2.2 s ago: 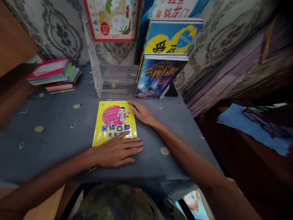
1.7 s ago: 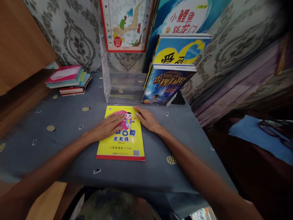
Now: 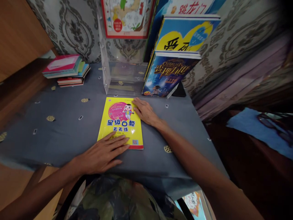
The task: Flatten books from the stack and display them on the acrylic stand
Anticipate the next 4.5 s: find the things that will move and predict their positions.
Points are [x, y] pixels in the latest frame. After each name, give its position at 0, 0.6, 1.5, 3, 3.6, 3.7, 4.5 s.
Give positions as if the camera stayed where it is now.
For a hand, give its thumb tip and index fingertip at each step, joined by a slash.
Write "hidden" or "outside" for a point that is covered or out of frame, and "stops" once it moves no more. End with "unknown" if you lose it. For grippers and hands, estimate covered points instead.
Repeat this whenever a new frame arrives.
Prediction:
yellow workbook: [121, 120] [121, 120] [121, 120] [119, 121] [120, 120] [120, 119] [123, 104]
left hand: [121, 162]/[132, 146] [112, 123]/[114, 113] [111, 123]/[113, 113] [106, 114]/[105, 106] [108, 108]/[109, 108] [108, 107]/[108, 107] [104, 83]/[112, 94]
right hand: [134, 108]/[130, 102] [131, 112]/[130, 102] [122, 138]/[118, 125] [126, 141]/[130, 122] [127, 139]/[133, 119] [129, 136]/[135, 115] [148, 89]/[138, 100]

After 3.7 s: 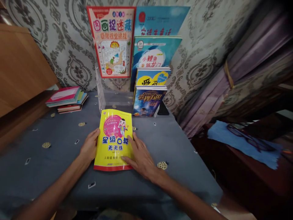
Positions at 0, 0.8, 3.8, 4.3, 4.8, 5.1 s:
yellow workbook: [114, 139] [116, 126] [108, 140] [109, 137] [109, 132] [118, 127]
left hand: [103, 129]/[103, 129] [100, 112]/[106, 119] [106, 125]/[107, 121] [112, 133]/[107, 122] [113, 133]/[107, 123] [113, 130]/[106, 122]
right hand: [123, 156]/[127, 135] [133, 114]/[127, 122] [136, 133]/[133, 124] [134, 134]/[134, 124] [131, 134]/[131, 124] [131, 129]/[132, 127]

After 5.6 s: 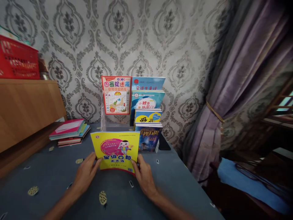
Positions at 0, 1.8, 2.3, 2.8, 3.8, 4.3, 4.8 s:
yellow workbook: [116, 152] [107, 92] [110, 79] [112, 84] [113, 89] [113, 92] [116, 95]
left hand: [102, 158]/[102, 160] [90, 98]/[91, 92] [95, 79]/[97, 76] [97, 79]/[102, 79] [102, 83]/[108, 86] [104, 84]/[108, 86] [106, 81]/[110, 84]
right hand: [132, 160]/[132, 163] [127, 95]/[124, 94] [128, 80]/[124, 78] [129, 84]/[125, 81] [127, 84]/[125, 84] [124, 81]/[126, 82] [131, 75]/[127, 76]

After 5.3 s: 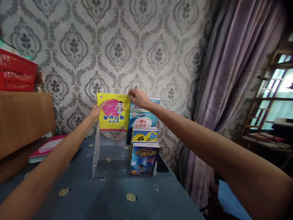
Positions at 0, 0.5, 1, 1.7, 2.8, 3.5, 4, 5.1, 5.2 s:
pink book: [48, 145] [48, 145] [48, 145] [48, 145] [48, 145] [59, 148] [63, 158] [60, 169] [60, 171]
left hand: [106, 101]/[109, 102] [102, 100]/[109, 104] [101, 99]/[109, 102] [102, 101]/[109, 105] [67, 153]/[63, 146] [60, 156]/[60, 155] [66, 169]/[63, 169] [66, 156]/[63, 147] [66, 157]/[63, 148]
right hand: [132, 97]/[127, 97] [132, 98]/[128, 98] [132, 98]/[127, 97] [134, 93]/[131, 95] [110, 201]/[104, 202] [110, 202]/[104, 203] stops

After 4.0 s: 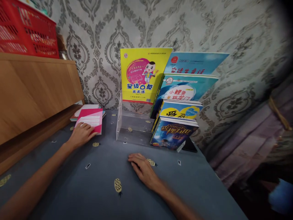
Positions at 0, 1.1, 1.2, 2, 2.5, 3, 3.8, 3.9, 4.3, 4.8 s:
pink book: [90, 120] [91, 130] [91, 131] [92, 142] [93, 150] [96, 163] [114, 182] [122, 184] [134, 189] [136, 180]
left hand: [96, 131]/[94, 130] [95, 121]/[92, 114] [95, 122]/[92, 115] [98, 135]/[97, 127] [101, 142]/[101, 132] [103, 152]/[104, 141] [120, 163]/[121, 151] [124, 163]/[125, 151] [130, 164]/[134, 155] [133, 165]/[133, 155]
right hand: [132, 163]/[127, 162] [132, 163]/[126, 162] [132, 163]/[126, 162] [132, 163]/[126, 163] [131, 163]/[125, 163] [131, 163]/[126, 163] [131, 164]/[126, 162] [131, 164]/[126, 162] [136, 161]/[131, 159] [138, 165]/[135, 155]

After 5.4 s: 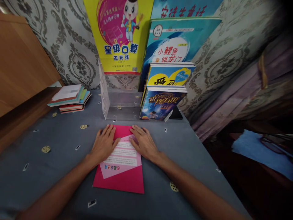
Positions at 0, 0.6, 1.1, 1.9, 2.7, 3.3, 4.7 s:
left hand: [118, 138]/[117, 128] [117, 134]/[117, 125] [117, 131]/[117, 124] [136, 133]/[138, 125] [137, 134]/[140, 128] [135, 143]/[140, 138] [107, 134]/[112, 128]
right hand: [130, 138]/[128, 130] [129, 134]/[128, 127] [135, 129]/[131, 125] [141, 121]/[139, 114] [140, 123]/[136, 118] [139, 123]/[136, 120] [136, 130]/[131, 128]

